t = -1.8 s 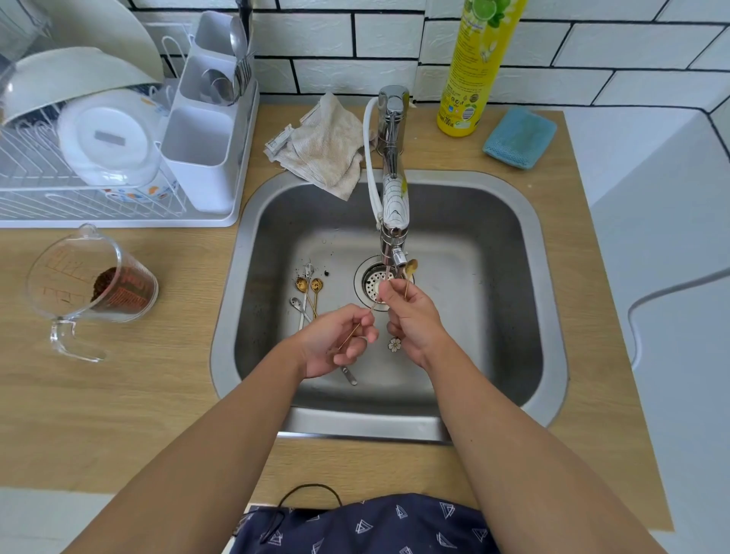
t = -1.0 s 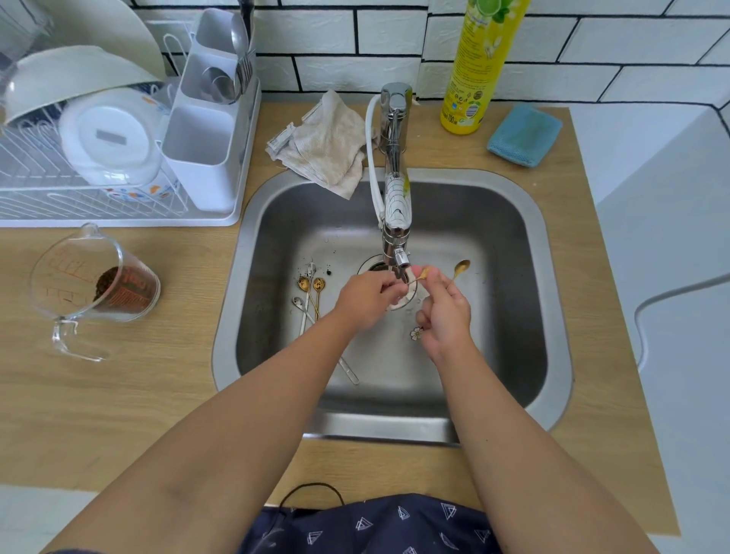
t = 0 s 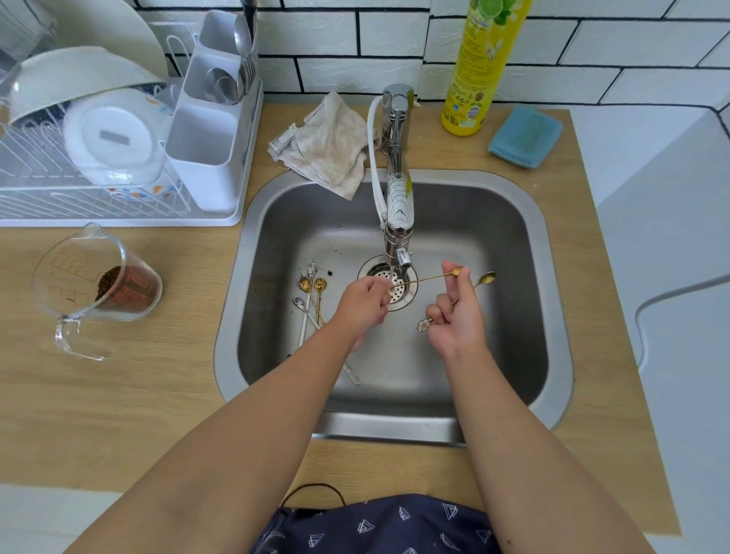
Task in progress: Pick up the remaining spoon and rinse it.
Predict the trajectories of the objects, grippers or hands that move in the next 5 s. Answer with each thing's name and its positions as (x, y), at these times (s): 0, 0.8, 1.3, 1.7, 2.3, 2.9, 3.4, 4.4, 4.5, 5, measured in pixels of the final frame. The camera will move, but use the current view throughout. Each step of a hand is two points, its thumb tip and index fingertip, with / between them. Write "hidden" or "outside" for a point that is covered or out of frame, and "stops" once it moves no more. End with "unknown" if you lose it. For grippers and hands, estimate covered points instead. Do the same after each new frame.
gold flower-handled teaspoon: (455, 302) (443, 310) (407, 310) (397, 306) (395, 305) (410, 302) (417, 300) (447, 293) (451, 293) (409, 299)
gold flower-handled teaspoon: (420, 280) (409, 293) (375, 318) (369, 315) (368, 316) (369, 314) (363, 307) (410, 286) (413, 288) (401, 284)
left hand: (386, 283)/(393, 290) (374, 295)/(386, 309) (367, 327)/(363, 346) (364, 316)/(359, 348) (361, 319)/(354, 349) (370, 311)/(363, 340) (357, 314)/(356, 325) (395, 288)/(400, 299) (385, 297)/(397, 302) (391, 315)/(391, 318)
right hand: (462, 271)/(450, 271) (429, 281)/(427, 290) (382, 294)/(384, 297) (374, 290)/(375, 284) (376, 294)/(370, 289) (396, 280)/(383, 289) (398, 278)/(396, 279) (441, 271)/(432, 276) (444, 273)/(439, 276) (399, 279)/(382, 279)

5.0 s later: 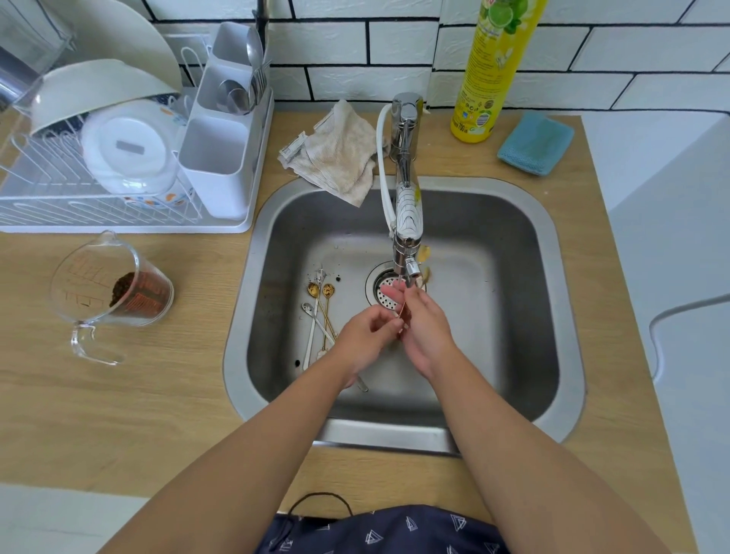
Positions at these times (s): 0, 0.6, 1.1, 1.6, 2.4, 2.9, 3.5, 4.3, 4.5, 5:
gold flower-handled teaspoon: (417, 306) (424, 303) (446, 307) (436, 310) (438, 309) (434, 311) (426, 313) (417, 313) stops
gold flower-handled teaspoon: (409, 291) (419, 301) (443, 308) (434, 311) (435, 311) (432, 313) (425, 314) (416, 314) stops
gold flower-handled teaspoon: (325, 318) (325, 318) (325, 318) (325, 315) (378, 327) (378, 331) (380, 331) (382, 340) (376, 339) (382, 339)
left hand: (400, 322)/(399, 326) (399, 331)/(389, 325) (339, 311)/(330, 313) (326, 312)/(324, 318) (376, 328)/(375, 329) (376, 330)/(379, 335) (378, 332)/(382, 338) (381, 339)/(385, 351) stops
right hand: (408, 286)/(391, 285) (416, 277)/(405, 281) (437, 279)/(439, 294) (424, 281)/(421, 289) (425, 281)/(418, 287) (421, 288)/(414, 288) (405, 296)/(401, 292) (396, 295)/(387, 301) (389, 299)/(381, 304) (398, 292)/(388, 303)

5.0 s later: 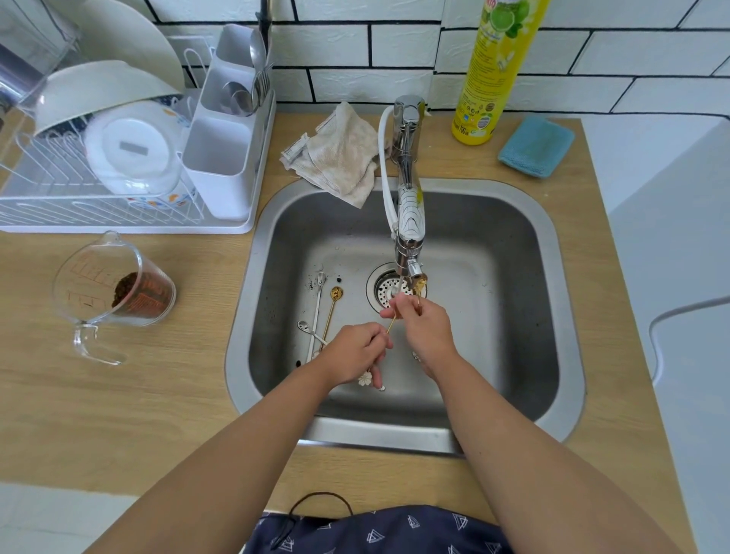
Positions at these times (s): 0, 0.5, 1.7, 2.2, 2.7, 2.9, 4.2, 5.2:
gold flower-handled teaspoon: (419, 316) (422, 317) (473, 311) (464, 314) (432, 317) (416, 322) (440, 313) (439, 306)
gold flower-handled teaspoon: (416, 318) (420, 318) (469, 311) (461, 314) (429, 317) (415, 323) (438, 313) (431, 305)
gold flower-handled teaspoon: (383, 340) (379, 331) (440, 292) (425, 296) (402, 315) (390, 327) (411, 295) (427, 302)
left hand: (380, 336)/(388, 350) (372, 330)/(379, 343) (405, 300)/(411, 302) (392, 304)/(404, 309) (383, 337)/(388, 336) (375, 356)/(378, 358) (387, 315)/(394, 314) (404, 330)/(398, 332)
right hand: (399, 294)/(388, 304) (388, 303)/(391, 301) (469, 280)/(459, 275) (443, 281)/(442, 285) (413, 291)/(407, 297) (397, 298)/(387, 301) (420, 281)/(424, 284) (442, 278)/(431, 297)

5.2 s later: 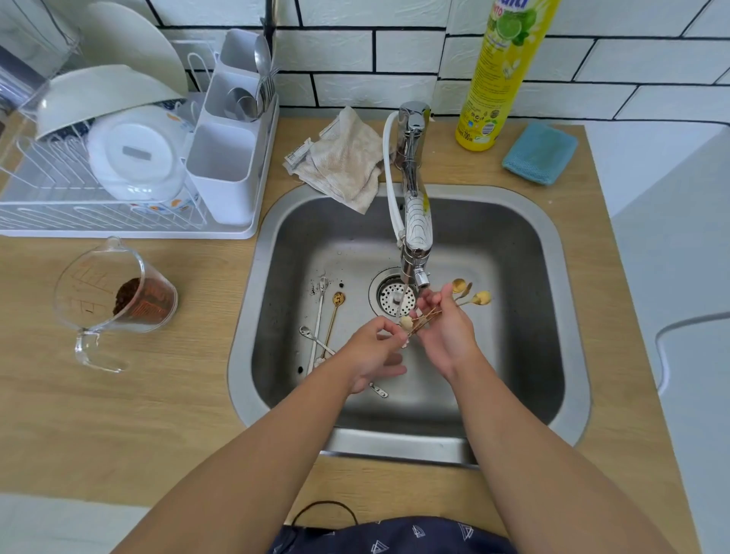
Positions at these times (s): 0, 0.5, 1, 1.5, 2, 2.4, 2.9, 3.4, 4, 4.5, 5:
gold flower-handled teaspoon: (443, 313) (440, 313) (454, 318) (451, 321) (447, 320) (448, 320) (446, 322) (443, 323) (426, 322) (421, 324) (421, 326)
gold flower-handled teaspoon: (435, 312) (437, 313) (452, 319) (449, 321) (445, 321) (445, 321) (443, 323) (439, 324) (424, 323) stops
gold flower-handled teaspoon: (431, 308) (435, 313) (449, 319) (447, 321) (442, 321) (443, 321) (441, 323) (437, 325) (422, 323) stops
gold flower-handled teaspoon: (331, 331) (331, 331) (331, 331) (338, 294) (385, 349) (383, 349) (383, 343) (386, 343) stops
left hand: (407, 336)/(402, 338) (417, 341)/(415, 339) (334, 320)/(323, 308) (335, 285)/(336, 284) (390, 337)/(395, 340) (386, 338)/(388, 352) (382, 332)/(393, 336) (388, 334)/(395, 336) (391, 335)/(395, 342) (384, 336)/(392, 345) (388, 339)/(397, 349)
right hand: (445, 284)/(435, 303) (441, 284)/(433, 303) (448, 288)/(441, 303) (447, 287)/(438, 303) (444, 286)/(434, 302) (443, 286)/(434, 302) (439, 287)/(428, 300) (425, 291)/(419, 297) (405, 297)/(400, 306) (393, 309)/(391, 303) (398, 302)/(392, 308)

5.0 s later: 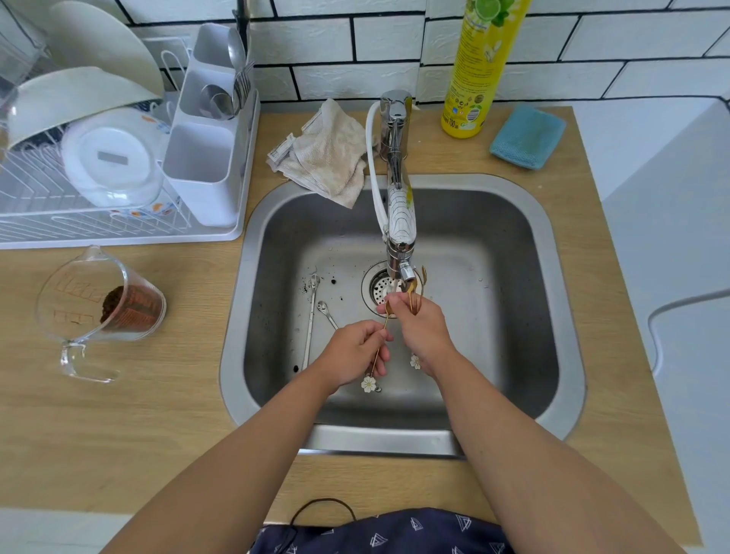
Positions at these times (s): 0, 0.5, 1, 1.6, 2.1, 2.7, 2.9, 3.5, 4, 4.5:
gold flower-handled teaspoon: (414, 319) (414, 319) (416, 322) (420, 320) (440, 312) (469, 311) (469, 311) (454, 310) (466, 315) (426, 320)
gold flower-handled teaspoon: (413, 320) (413, 320) (414, 322) (417, 322) (437, 314) (464, 312) (465, 313) (450, 313) (461, 316) (422, 322)
gold flower-handled teaspoon: (412, 320) (412, 320) (412, 322) (415, 322) (434, 314) (462, 312) (463, 313) (447, 313) (459, 316) (420, 322)
gold flower-handled teaspoon: (380, 343) (385, 343) (377, 335) (376, 331) (405, 292) (437, 291) (437, 290) (420, 290) (433, 291) (398, 298)
left hand: (381, 334)/(390, 344) (388, 330)/(396, 341) (379, 329)/(381, 334) (377, 318)/(384, 335) (407, 290)/(407, 304) (399, 297)/(406, 304) (400, 291)/(404, 304) (383, 299)/(389, 297) (403, 294)/(415, 308) (387, 304)/(394, 314)
right hand: (390, 296)/(384, 303) (396, 290)/(386, 301) (383, 298)/(375, 294) (393, 294)/(382, 294) (419, 281)/(411, 283) (464, 277)/(455, 280) (464, 280)/(455, 282) (439, 278)/(435, 283) (455, 276)/(449, 286) (388, 297)/(390, 296)

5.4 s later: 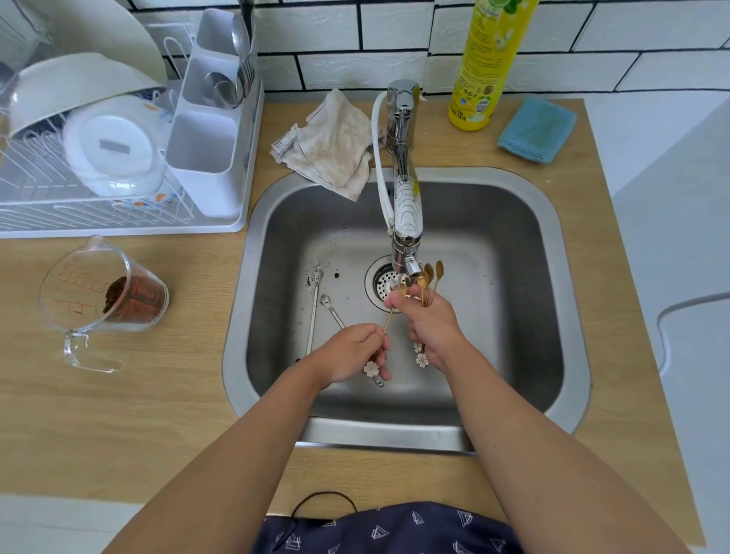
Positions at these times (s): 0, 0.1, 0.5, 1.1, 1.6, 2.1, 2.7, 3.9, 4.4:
gold flower-handled teaspoon: (425, 316) (424, 318) (426, 315) (438, 305) (437, 305) (448, 304) (447, 307) (426, 315) (421, 314)
gold flower-handled teaspoon: (423, 319) (421, 319) (424, 317) (433, 307) (434, 305) (445, 306) (443, 308) (422, 317) (419, 316)
gold flower-handled teaspoon: (422, 319) (420, 319) (422, 317) (432, 307) (432, 305) (442, 306) (440, 308) (420, 317) (418, 316)
gold flower-handled teaspoon: (387, 328) (381, 334) (382, 328) (428, 293) (435, 298) (445, 297) (444, 299) (419, 309) (418, 309)
long silver spoon: (354, 343) (354, 343) (354, 343) (354, 343) (354, 343) (354, 341) (385, 343) (372, 349) (366, 338)
left hand: (376, 339)/(385, 352) (374, 344)/(382, 358) (379, 332)/(378, 352) (417, 314)/(420, 326) (424, 320)/(404, 316) (357, 323)/(333, 318) (389, 323)/(394, 321) (378, 329)/(386, 333) (372, 322)/(383, 334)
right hand: (391, 293)/(397, 291) (392, 289)/(392, 297) (398, 288)/(392, 293) (428, 269)/(409, 282) (438, 270)/(428, 292) (447, 273)/(432, 286) (443, 274)/(424, 284) (385, 305)/(392, 287) (394, 296)/(385, 296)

